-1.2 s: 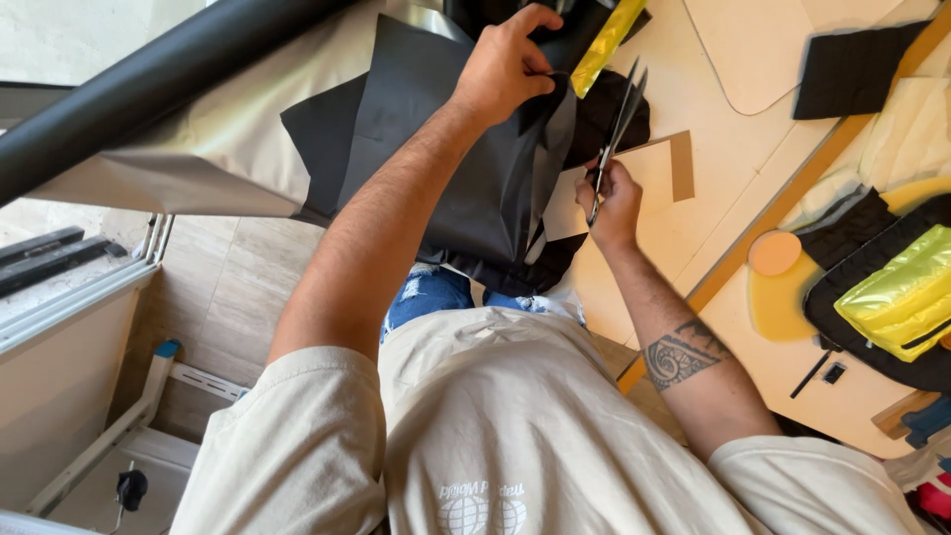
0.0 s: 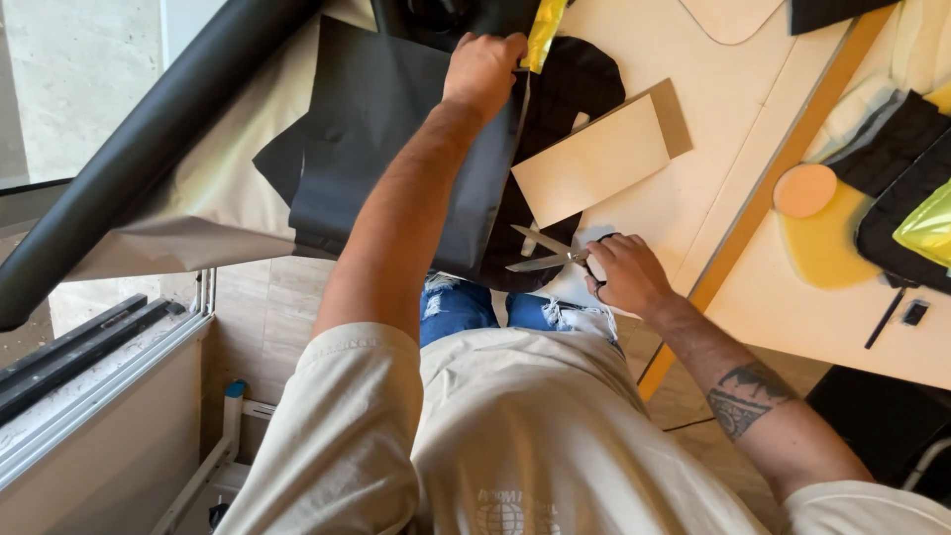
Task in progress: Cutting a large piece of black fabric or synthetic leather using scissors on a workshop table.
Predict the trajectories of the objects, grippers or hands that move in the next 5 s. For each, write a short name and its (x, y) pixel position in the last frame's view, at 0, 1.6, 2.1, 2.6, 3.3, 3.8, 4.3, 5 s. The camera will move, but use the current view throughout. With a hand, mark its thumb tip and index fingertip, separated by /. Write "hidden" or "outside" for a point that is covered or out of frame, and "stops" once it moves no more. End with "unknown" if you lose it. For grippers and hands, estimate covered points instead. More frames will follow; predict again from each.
large metal scissors with black handles: (566, 257) (506, 289) (501, 291) (500, 288) (484, 281) (487, 276) (460, 281) (597, 273)
square black fabric piece with silver backing: (398, 141) (401, 164) hidden hidden (408, 169) stops
left hand: (505, 73)/(516, 61) (521, 177)/(517, 122) unknown
right hand: (589, 280)/(588, 248) (545, 294)/(536, 283) (533, 299)/(530, 281) (535, 289)/(529, 283) (515, 291)/(507, 274) (520, 284)/(510, 265) (482, 287)/(482, 285) (460, 347)/(461, 344)

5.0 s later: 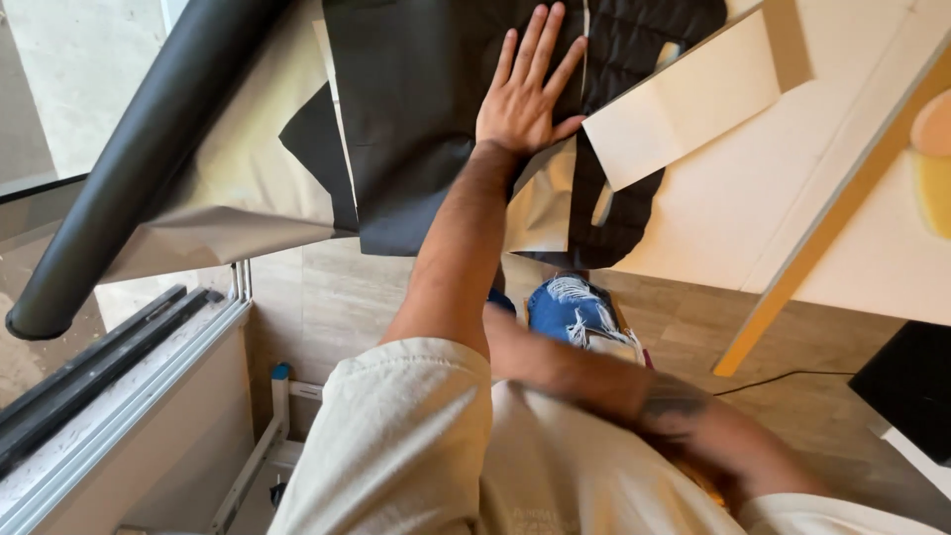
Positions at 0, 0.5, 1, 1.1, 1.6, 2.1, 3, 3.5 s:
large metal scissors with black handles: (680, 237) (812, 221) (816, 147) (819, 144) (832, 156) (822, 165) stops
square black fabric piece with silver backing: (449, 119) (435, 104) (446, 130) (450, 130) (463, 143) (467, 164) (457, 410) (617, 268)
left hand: (589, 119)/(585, 34) (533, 148)/(516, 101) (521, 259)/(539, 198) (514, 259)/(536, 205) (515, 251)/(529, 227) (515, 280)/(511, 247) (503, 375)/(488, 385) (547, 278)/(574, 222)
right hand: (518, 331)/(519, 328) (763, 255)/(812, 234) (769, 193)/(824, 167) (766, 192)/(819, 167) (774, 214)/(815, 190) (586, 211)/(584, 205) (525, 424)/(541, 318) (710, 235)/(702, 238)

